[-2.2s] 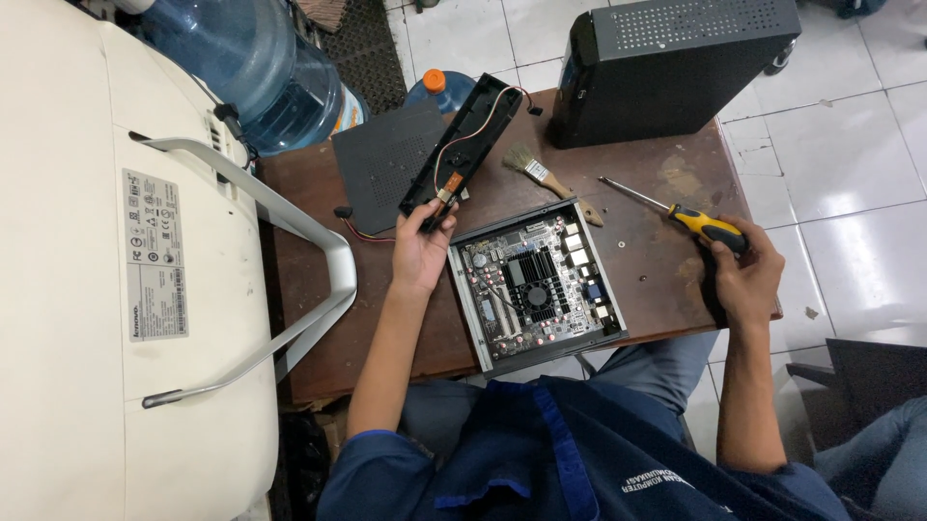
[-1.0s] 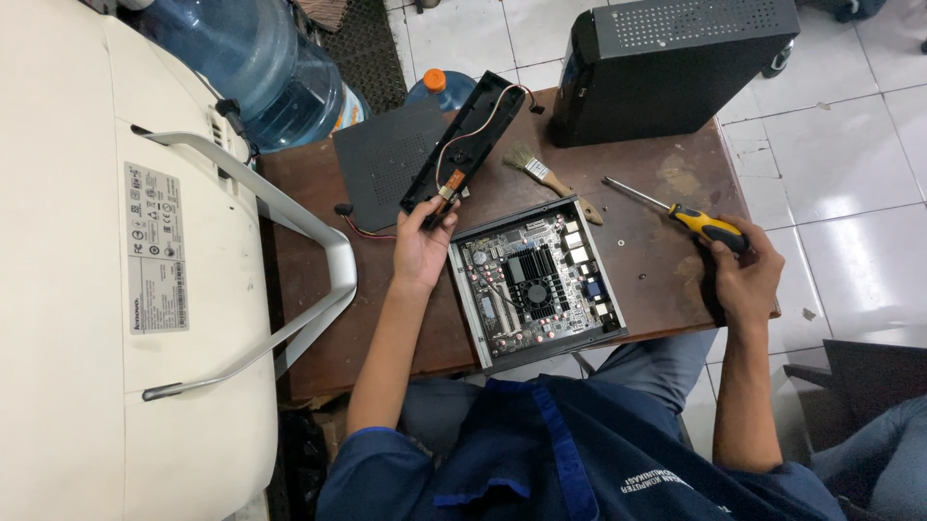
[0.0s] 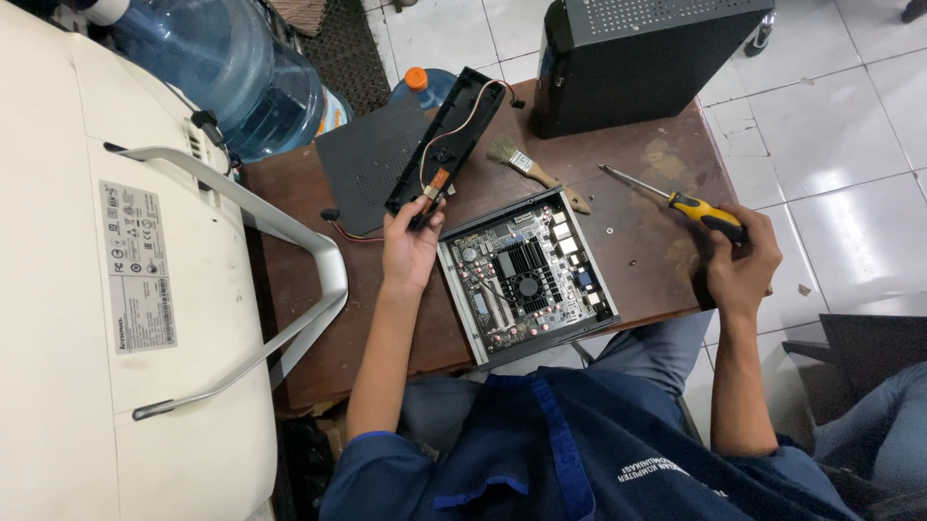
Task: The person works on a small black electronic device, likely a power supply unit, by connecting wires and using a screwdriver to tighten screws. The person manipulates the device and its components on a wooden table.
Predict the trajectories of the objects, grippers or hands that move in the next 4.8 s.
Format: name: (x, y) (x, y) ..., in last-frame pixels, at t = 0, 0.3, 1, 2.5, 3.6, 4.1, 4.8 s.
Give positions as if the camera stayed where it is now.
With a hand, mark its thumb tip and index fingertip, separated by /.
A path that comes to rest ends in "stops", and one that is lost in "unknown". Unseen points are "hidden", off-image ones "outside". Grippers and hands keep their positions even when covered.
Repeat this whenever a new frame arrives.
yellow and black screwdriver: (690, 207) (690, 207) (693, 201) (586, 223) stops
black plastic front panel: (448, 142) (450, 142) (458, 146) (496, 162) stops
small orange circuit board with cable: (437, 182) (440, 183) (452, 184) (485, 197) stops
left hand: (423, 200)/(416, 205) (425, 201)/(417, 209) (435, 199)/(418, 193) (469, 208)/(466, 196) stops
right hand: (721, 239)/(722, 208) (720, 239)/(723, 207) (728, 228)/(735, 205) (624, 238)/(624, 215) (637, 239)/(633, 220) (638, 240)/(633, 222) (630, 234)/(627, 220)

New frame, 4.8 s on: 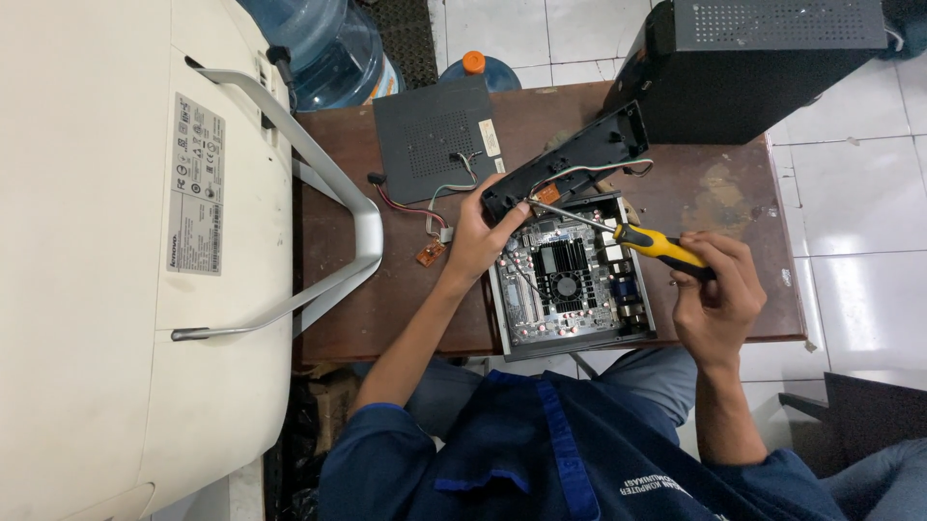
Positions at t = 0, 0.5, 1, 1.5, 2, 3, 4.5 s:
yellow and black screwdriver: (642, 240) (647, 244) (645, 243) (649, 244) (647, 247) (648, 249) (661, 251)
left hand: (528, 203)/(528, 194) (528, 201)/(526, 193) (527, 201)/(527, 185) (527, 198)/(525, 184) (525, 199)/(514, 167) (532, 199)/(526, 176) (535, 197)/(529, 174)
right hand: (684, 260)/(686, 245) (687, 265)/(689, 249) (687, 265)/(688, 250) (689, 267)/(692, 252) (690, 272)/(690, 254) (696, 276)/(693, 254) (708, 292)/(708, 264)

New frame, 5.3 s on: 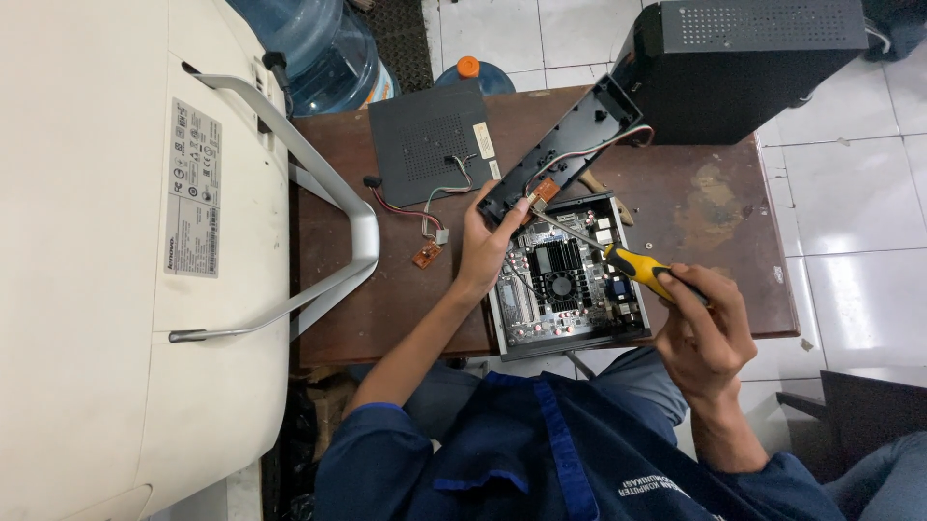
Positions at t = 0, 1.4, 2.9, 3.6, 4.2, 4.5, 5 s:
yellow and black screwdriver: (632, 265) (619, 278) (613, 279) (623, 278) (659, 266) (669, 265) (657, 265)
left hand: (528, 201)/(523, 193) (528, 201)/(521, 194) (522, 205)/(522, 204) (524, 208)/(525, 194) (531, 212)/(533, 196) (536, 216)/(537, 193) (538, 217)/(540, 196)
right hand: (669, 278)/(661, 276) (662, 305)/(634, 307) (667, 313)/(629, 308) (665, 304)/(652, 302) (702, 293)/(705, 285) (727, 291)/(727, 287) (717, 282)/(699, 278)

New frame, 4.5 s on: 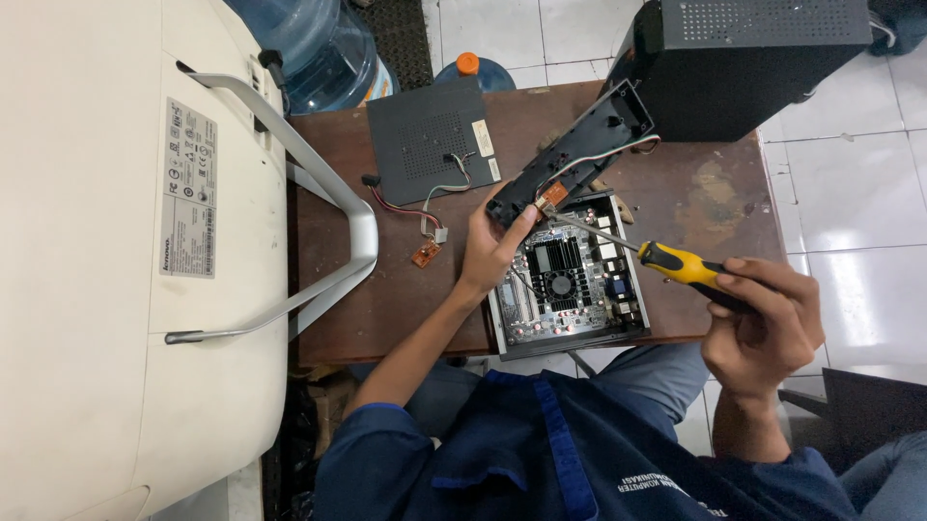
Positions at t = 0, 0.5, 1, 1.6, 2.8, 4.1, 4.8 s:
yellow and black screwdriver: (669, 260) (657, 261) (657, 261) (709, 263) (650, 252) (695, 222) (595, 216)
black plastic front panel: (571, 155) (572, 158) (575, 159) (566, 174) (580, 197) (585, 204) (564, 214)
small orange circuit board with cable: (553, 194) (553, 196) (556, 197) (549, 204) (549, 220) (556, 224) (561, 238)
left hand: (535, 213)/(537, 189) (537, 213)/(539, 191) (541, 215)/(540, 186) (531, 213)/(530, 185) (541, 232)/(547, 210) (540, 223)/(546, 222) (549, 235)/(555, 227)
right hand: (727, 286)/(727, 283) (717, 278)/(699, 274) (716, 278)/(699, 274) (761, 291)/(772, 278) (687, 263)/(697, 252) (646, 230)/(678, 170) (581, 245)/(577, 199)

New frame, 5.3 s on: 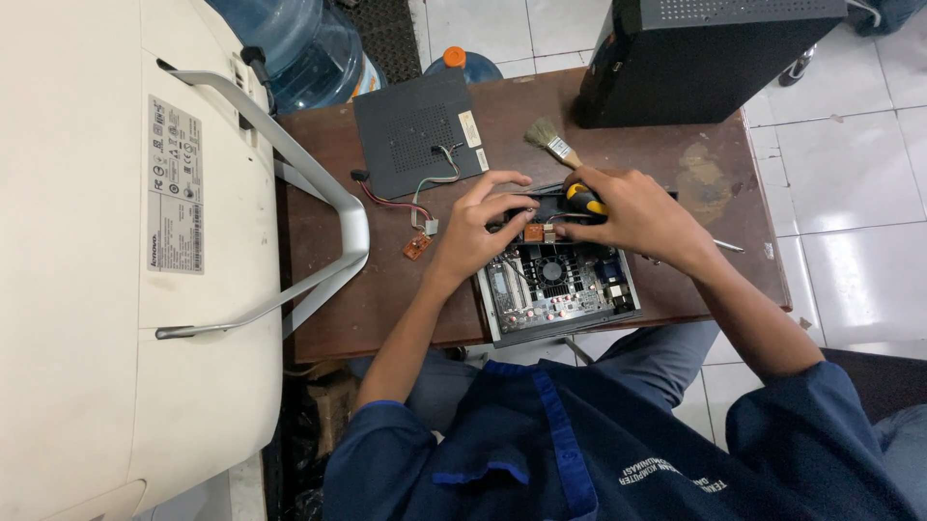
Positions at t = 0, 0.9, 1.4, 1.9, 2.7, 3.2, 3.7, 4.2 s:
small orange circuit board with cable: (537, 232) (537, 233) (542, 225) (547, 224) (540, 233) (556, 235) stops
left hand: (529, 212)/(537, 205) (537, 213)/(542, 207) (533, 220)/(533, 221) (532, 232)/(544, 223) (528, 221)/(539, 217) (538, 222)/(540, 225) stops

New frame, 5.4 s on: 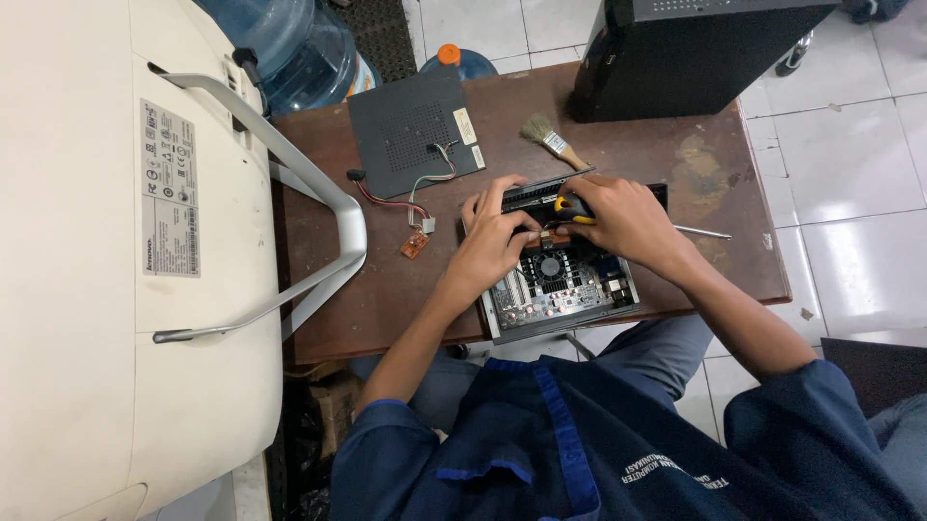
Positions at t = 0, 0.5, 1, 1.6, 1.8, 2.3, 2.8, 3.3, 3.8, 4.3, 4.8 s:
yellow and black screwdriver: (578, 208) (577, 204) (578, 205) (581, 200) (585, 197) (588, 207) (588, 204) (587, 205) (585, 205) (666, 176) (783, 238)
black plastic front panel: (549, 211) (548, 207) (549, 207) (551, 203) (551, 199) (553, 204) (555, 204) (558, 204) (556, 203) (571, 197) (574, 183)
small orange circuit board with cable: (555, 237) (553, 230) (554, 231) (554, 228) (552, 225) (551, 230) (550, 227) (546, 228) (547, 230) (552, 216) (546, 206)
left hand: (536, 233)/(537, 234) (532, 222)/(537, 226) (529, 225)/(536, 226) (537, 218)/(537, 216) (538, 217)/(538, 208) (537, 219)/(537, 210) (539, 218)/(548, 209) (537, 225)/(552, 205) (536, 221)/(550, 198) (526, 211)/(533, 187) (519, 206)/(521, 184)
right hand: (569, 232)/(566, 196) (571, 224)/(569, 190) (576, 224)/(570, 190) (568, 225)/(567, 188) (566, 223)/(565, 185) (560, 229)/(566, 192) (555, 225)/(564, 193) (554, 226)/(565, 193) (555, 227)/(563, 193) (631, 206)/(639, 168) (870, 326)/(882, 217)

